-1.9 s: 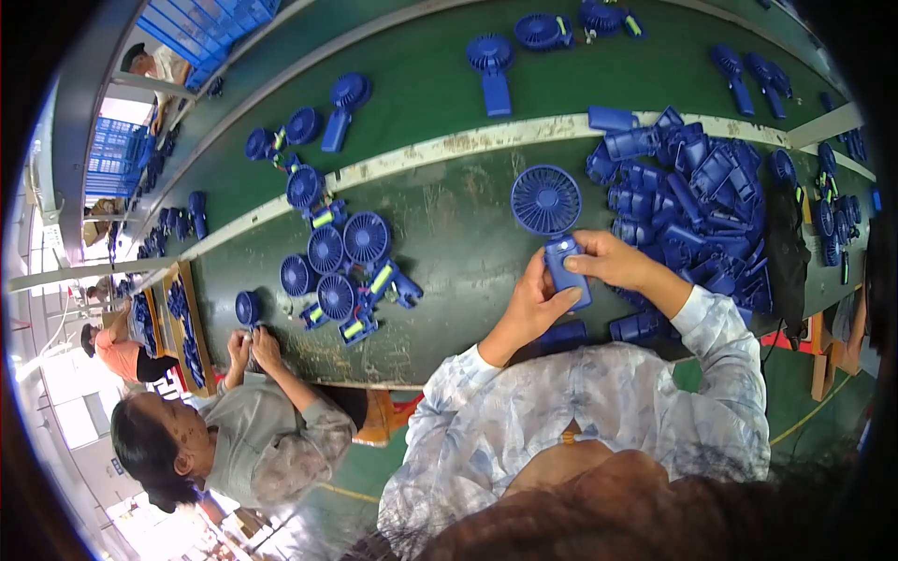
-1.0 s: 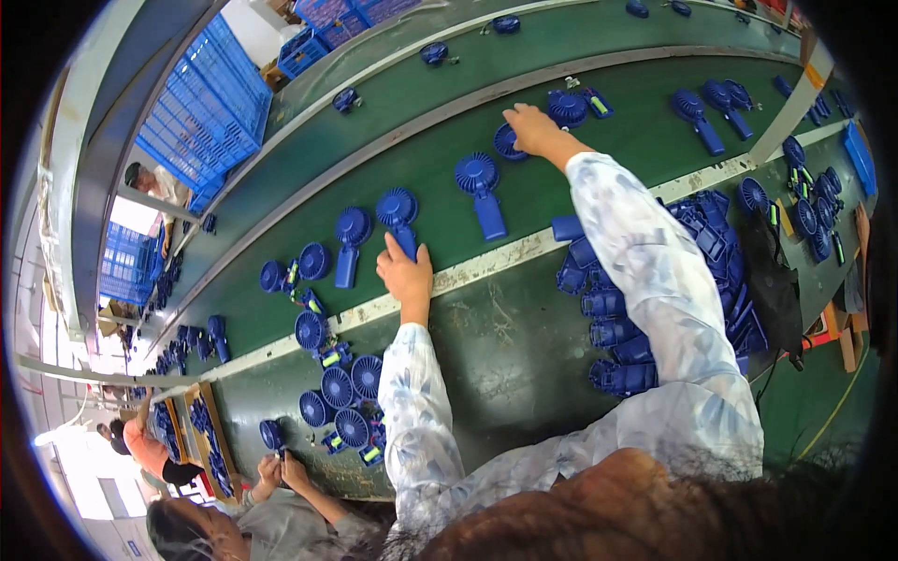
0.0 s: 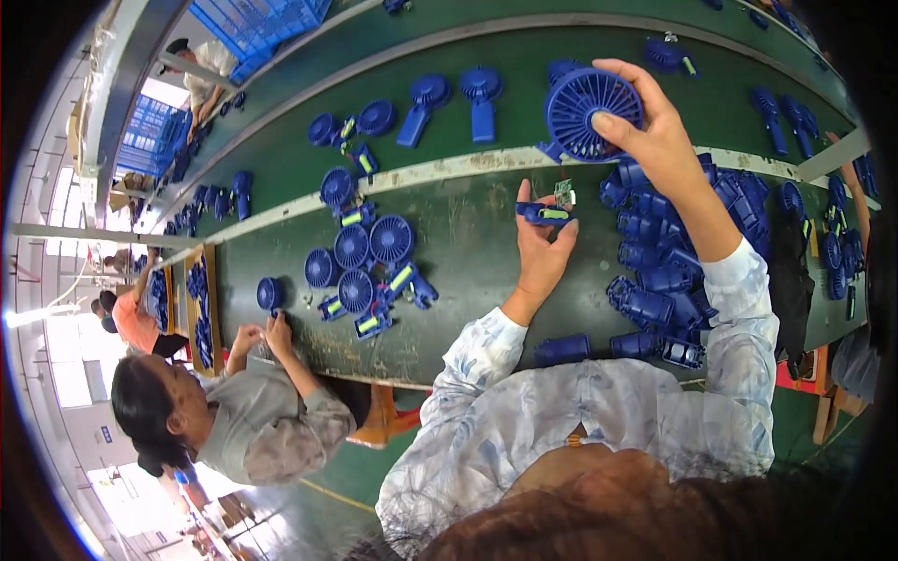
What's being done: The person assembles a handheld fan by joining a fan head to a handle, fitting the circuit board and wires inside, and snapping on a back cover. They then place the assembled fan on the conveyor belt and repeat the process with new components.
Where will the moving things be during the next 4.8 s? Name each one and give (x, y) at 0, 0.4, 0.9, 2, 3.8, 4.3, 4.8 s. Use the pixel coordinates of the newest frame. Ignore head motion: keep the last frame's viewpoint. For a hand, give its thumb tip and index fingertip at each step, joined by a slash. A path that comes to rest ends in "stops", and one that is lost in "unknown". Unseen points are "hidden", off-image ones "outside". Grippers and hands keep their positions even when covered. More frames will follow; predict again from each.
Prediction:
round blue fan head: (592, 112) (566, 229) (578, 240) (556, 250) (543, 245) stops
blue fan handle with green battery: (544, 213) (542, 286) (550, 305) (552, 325) (567, 310) stops
left hand: (575, 225)/(524, 183) (504, 249)/(558, 251) (563, 298)/(566, 286) (554, 286)/(566, 294) (550, 278)/(559, 285) stops
right hand: (597, 116)/(597, 68) (573, 241)/(564, 184) (581, 248)/(574, 200) (562, 248)/(552, 215) (575, 283)/(570, 277) (579, 293)/(570, 286) (578, 304)/(576, 298)

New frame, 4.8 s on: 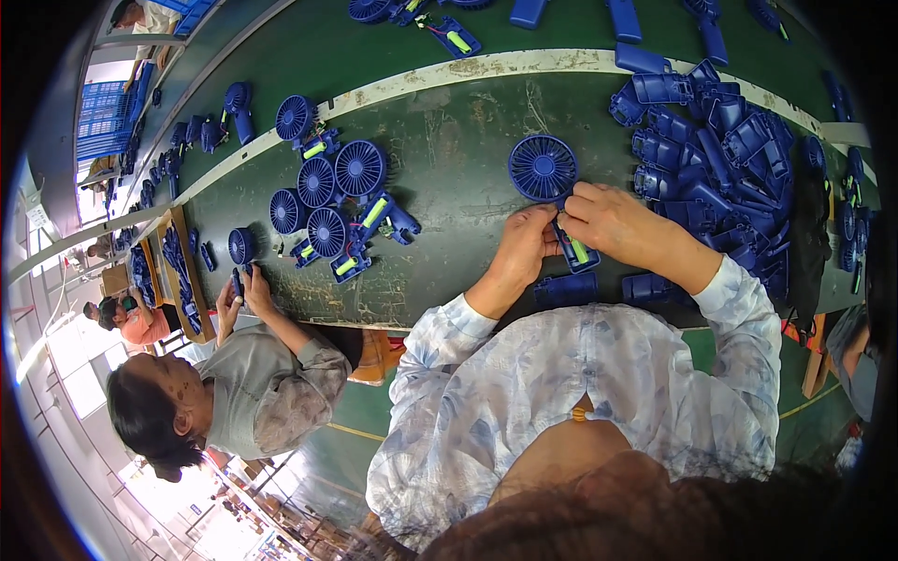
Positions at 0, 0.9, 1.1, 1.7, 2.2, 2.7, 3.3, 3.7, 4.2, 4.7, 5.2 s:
round blue fan head: (542, 167) (541, 167) (540, 165) (539, 165) (546, 162) (529, 157) (518, 160) (521, 161) (518, 159) (512, 161) (508, 164)
blue fan handle with green battery: (577, 244) (576, 239) (574, 240) (572, 237) (572, 234) (573, 222) (569, 221) (569, 221) (566, 220) stops
blue handle back cover: hidden hidden hidden hidden (665, 124) (659, 135) (588, 319) (592, 326) (573, 215) (566, 212) (562, 214)
left hand: (549, 205)/(561, 212) (562, 213)/(572, 216) (559, 212)/(568, 216) (561, 210)/(570, 217) (561, 211)/(572, 210) (551, 199)/(562, 198) (547, 196)/(559, 197) (547, 196)/(559, 198) (552, 215)/(560, 200) (558, 222)/(567, 202) (555, 207)/(564, 201)
right hand: (584, 235)/(582, 228) (585, 216)/(586, 212) (580, 214)/(582, 210) (573, 247)/(580, 244) (580, 239)/(578, 234) (663, 155)/(662, 153) (592, 303)/(581, 302) (615, 345)/(589, 312) (585, 242)/(587, 196) (576, 241)/(574, 197) (577, 243)/(574, 198)

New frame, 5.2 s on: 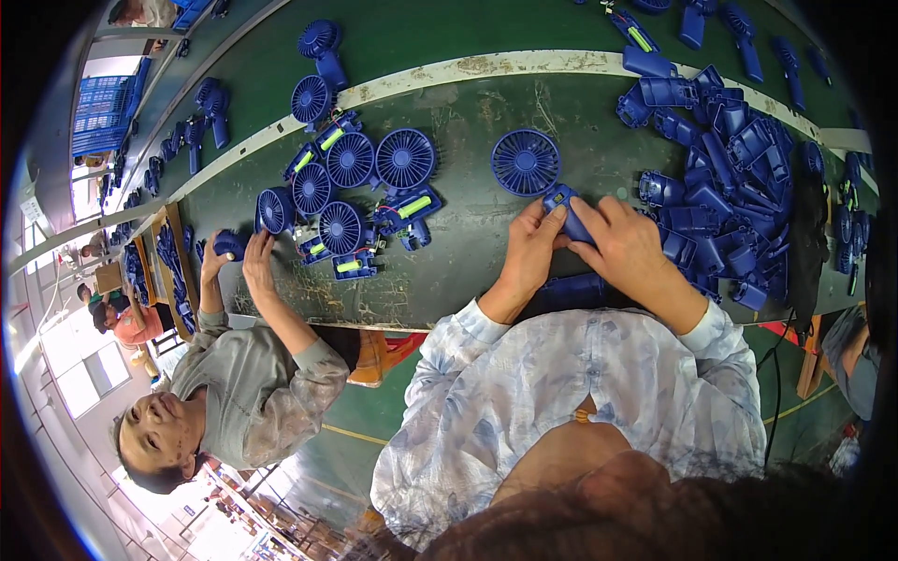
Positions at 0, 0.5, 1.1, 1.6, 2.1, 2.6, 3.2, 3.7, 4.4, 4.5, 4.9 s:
round blue fan head: (525, 161) (546, 164) (571, 152) (545, 84) outside outside stops
blue fan handle with green battery: (570, 217) (580, 237) (587, 232) (589, 162) outside (650, 9) stops
blue handle back cover: (570, 215) (582, 237) (589, 232) (592, 161) outside (650, 9) stops
round blue fan head: outside outside outside outside outside outside outside hidden (626, 242) (631, 235) (675, 194)
blue fan handle with green battery: outside outside outside outside outside outside (669, 3) (555, 151) (579, 238) (581, 249) (589, 244)
left hand: (561, 207)/(570, 201) (562, 228)/(557, 229) (581, 242)/(578, 202) (550, 161)/(559, 139) (562, 178)/(561, 160) (571, 179)/(571, 161) (565, 172)/(564, 150) (570, 142)/(491, 96) (554, 167)/(580, 160) (587, 202)/(597, 189) (557, 201)/(586, 207)
right hand: (583, 243)/(582, 199) (578, 241)/(598, 224) (581, 228)/(584, 220) (579, 166)/(570, 162) (522, 16)/outside outside outside (637, 38)/(605, 12) (646, 206)/(596, 151) (617, 182)/(583, 136) (641, 158)/(616, 119)

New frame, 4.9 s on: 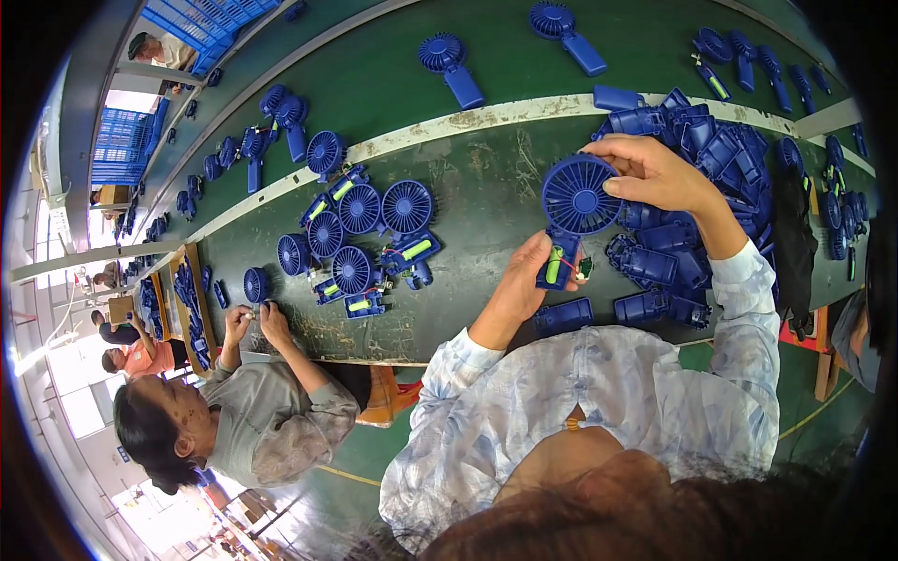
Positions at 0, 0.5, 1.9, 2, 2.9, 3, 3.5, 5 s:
round blue fan head: (582, 194) (543, 197) (533, 197) stops
left hand: (540, 235)/(568, 239) (543, 239)/(557, 248) (541, 233)/(549, 240) (541, 233)/(549, 240) (540, 230)/(550, 238) (540, 230)/(550, 238) (540, 230)/(550, 237) (547, 236)/(558, 242)
right hand: (606, 185)/(582, 154) (586, 183)/(577, 152) (568, 242)/(557, 236) (567, 242)/(555, 237) (570, 242)/(560, 235) (571, 243)/(560, 236) (571, 244)/(561, 237) (572, 240)/(570, 237)

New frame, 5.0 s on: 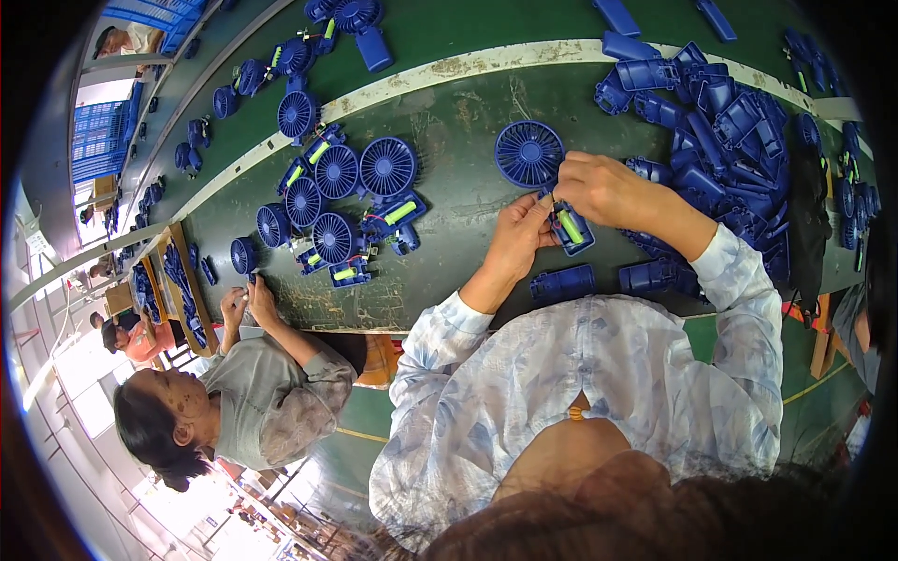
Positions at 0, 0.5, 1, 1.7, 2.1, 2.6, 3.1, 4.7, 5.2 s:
blue fan handle with green battery: (568, 226) (566, 222) (567, 222) (573, 224) (573, 222) (571, 221) (559, 227) (561, 206) (564, 216)
right hand: (574, 200)/(571, 197) (573, 191)/(559, 186) (572, 195)/(559, 189) (575, 209)/(572, 203) (570, 203)/(560, 194) (565, 196)/(568, 189) (566, 199)/(569, 193) (583, 239)/(580, 231) (597, 215)/(591, 204)

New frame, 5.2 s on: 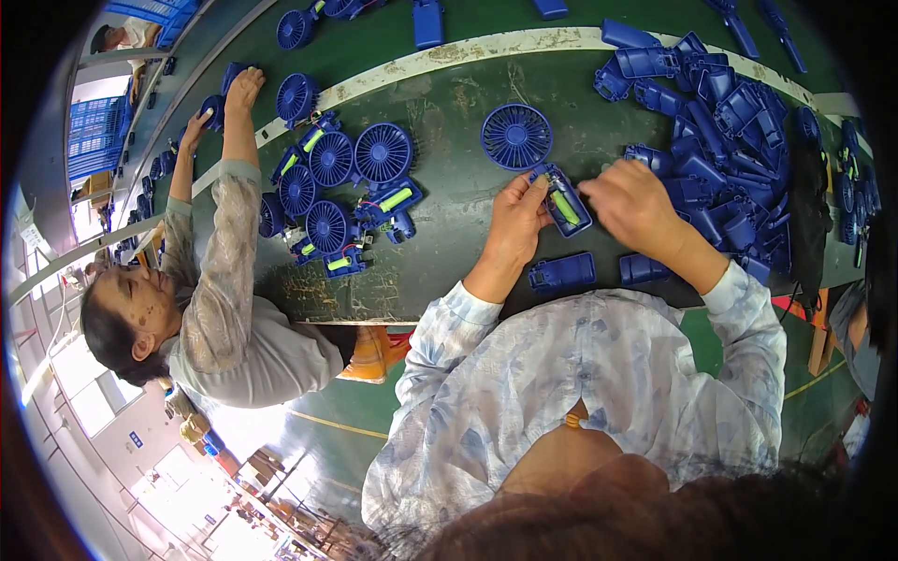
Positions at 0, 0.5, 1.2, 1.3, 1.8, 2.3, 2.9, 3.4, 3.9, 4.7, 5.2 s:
round blue fan head: (516, 136) (516, 135) (516, 134) (515, 135) (516, 135) (518, 135) (500, 136) (475, 133) stops
blue fan handle with green battery: (563, 203) (559, 200) (558, 195) (557, 196) (557, 201) (554, 192) (556, 197) (542, 180) (542, 181) (544, 181) (535, 183)
blue handle back cover: (648, 160) (648, 160) (648, 160) (648, 160) (648, 160) (648, 160) (641, 159) (611, 128) (578, 144) (577, 144) (539, 180)
left hand: (542, 175)/(552, 173) (541, 173)/(554, 172) (543, 174)/(550, 176) (542, 175)/(552, 174) (542, 176)/(552, 176) (544, 174)/(553, 175) (534, 173)/(547, 170) (511, 160)/(523, 158) (511, 162)/(524, 159) (510, 162)/(527, 157) (486, 161)/(525, 155)
right hand: (597, 201)/(590, 190) (571, 227)/(578, 217) (566, 210)/(575, 210) (570, 216)/(577, 214) (567, 208)/(574, 205) (563, 210)/(568, 207) (649, 160)/(647, 148) (621, 138)/(612, 118) (600, 155)/(601, 105) (593, 176)/(590, 134) (565, 217)/(551, 177)

